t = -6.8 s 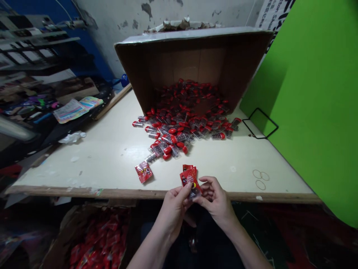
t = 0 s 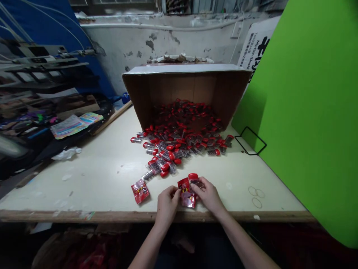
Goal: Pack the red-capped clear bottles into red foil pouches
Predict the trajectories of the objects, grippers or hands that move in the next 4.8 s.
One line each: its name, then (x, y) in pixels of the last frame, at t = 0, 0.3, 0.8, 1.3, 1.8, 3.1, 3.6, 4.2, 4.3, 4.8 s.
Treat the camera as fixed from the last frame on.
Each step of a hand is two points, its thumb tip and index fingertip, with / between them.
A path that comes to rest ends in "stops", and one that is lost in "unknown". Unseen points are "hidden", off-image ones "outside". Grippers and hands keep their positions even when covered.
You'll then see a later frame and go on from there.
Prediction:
red foil pouch: (184, 187) (177, 185) (178, 186) (176, 185) (178, 185) (184, 185) (184, 185) (181, 184) (181, 185) (182, 187)
red-capped clear bottle: (195, 181) (195, 184) (199, 195) (192, 199) (194, 197) (191, 205) (192, 206) (192, 202) (193, 204) (187, 203)
left hand: (181, 189)/(182, 194) (177, 188)/(174, 188) (181, 182)/(177, 189) (179, 182)/(179, 184) (180, 182)/(181, 184) (190, 191)/(195, 189) (189, 192)/(195, 193) (187, 191)/(188, 192) (188, 191)/(189, 193) (184, 187)/(190, 195)
right hand: (193, 184)/(194, 185) (193, 187)/(193, 188) (196, 201)/(195, 197) (189, 204)/(189, 200) (192, 200)/(191, 197) (191, 202)/(186, 202) (190, 200)/(184, 201) (189, 204)/(187, 209) (189, 204)/(188, 208) (186, 213)/(184, 206)

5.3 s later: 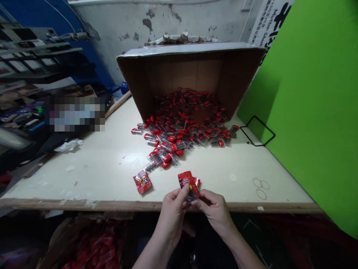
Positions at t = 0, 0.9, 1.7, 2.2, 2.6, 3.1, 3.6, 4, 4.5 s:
red foil pouch: hidden hidden hidden (191, 183) (187, 182) (182, 180) (183, 182) (186, 182) (187, 182)
red-capped clear bottle: hidden hidden hidden (215, 168) (211, 176) (205, 185) (204, 193) stops
left hand: (189, 184)/(197, 189) (101, 254)/(102, 250) (152, 184)/(158, 179) (191, 182)/(186, 184) (184, 179)/(185, 184) (182, 178)/(184, 184) (182, 173)/(182, 180) (185, 174)/(187, 176) (190, 183)/(191, 186)
right hand: (192, 201)/(192, 203) (172, 168)/(170, 169) (187, 164)/(180, 159) (213, 169)/(214, 165) (214, 175)/(213, 173) (202, 183)/(203, 183) (205, 193)/(204, 189) stops

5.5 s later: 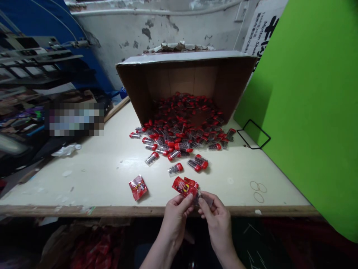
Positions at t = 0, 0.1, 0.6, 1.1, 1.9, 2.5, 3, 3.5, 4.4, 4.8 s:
red foil pouch: (182, 188) (183, 187) (179, 187) (178, 186) (176, 187) (185, 196) (159, 204) hidden hidden hidden
red-capped clear bottle: (200, 198) (201, 198) (198, 200) (197, 204) (187, 203) hidden hidden hidden hidden hidden
red foil pouch: hidden hidden hidden hidden hidden hidden (188, 192) (188, 192) (179, 186) (174, 183)
red-capped clear bottle: (176, 169) (176, 169) (176, 169) (176, 169) (176, 169) (176, 169) (176, 169) (183, 173) (200, 181) (202, 192)
left hand: (193, 195)/(195, 193) (194, 195)/(197, 193) (190, 193)/(194, 193) (190, 193)/(193, 193) (183, 191)/(189, 197) (190, 201)/(198, 204) (165, 212)/(170, 211) unknown
right hand: (200, 200)/(200, 193) (201, 198)/(199, 194) (197, 201)/(196, 196) (194, 205)/(195, 198) (194, 206)/(191, 193) (194, 211)/(198, 197) (197, 200)/(199, 189) (171, 174)/(165, 170) (200, 179)/(203, 179) (209, 190)/(208, 184)

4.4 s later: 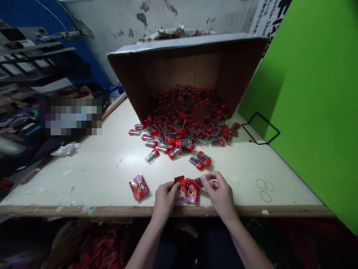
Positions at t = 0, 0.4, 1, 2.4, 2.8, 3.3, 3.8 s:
red-capped clear bottle: (203, 181) (204, 193) (195, 200) (196, 199) (196, 200) (193, 203) (190, 205)
left hand: (181, 183)/(183, 189) (176, 179)/(176, 183) (176, 182)/(177, 183) (184, 191)/(185, 191) (185, 193)/(187, 192) (187, 195)/(191, 193) (186, 197)/(190, 197)
right hand: (203, 178)/(206, 179) (213, 191)/(211, 185) (205, 200)/(206, 195) (206, 200)/(206, 193) (205, 200)/(205, 196) (200, 204)/(200, 203) (197, 205)/(196, 206)

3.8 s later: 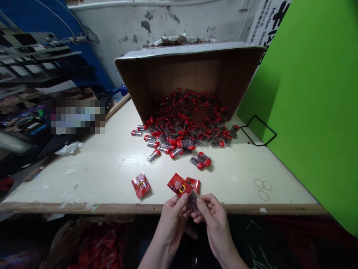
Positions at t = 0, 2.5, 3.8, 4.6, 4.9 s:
red foil pouch: (193, 185) (193, 185) (175, 186) (179, 186) (179, 186)
red-capped clear bottle: (204, 158) (201, 157) (207, 190) (198, 200) (198, 200)
left hand: (188, 193)/(191, 193) (143, 226)/(140, 227) (178, 182)/(177, 190) (182, 182)/(183, 184) (186, 188)/(187, 188)
right hand: (198, 201)/(197, 202) (198, 161)/(198, 155) (207, 193)/(207, 184) (198, 205)/(198, 195) (198, 205)/(198, 195)

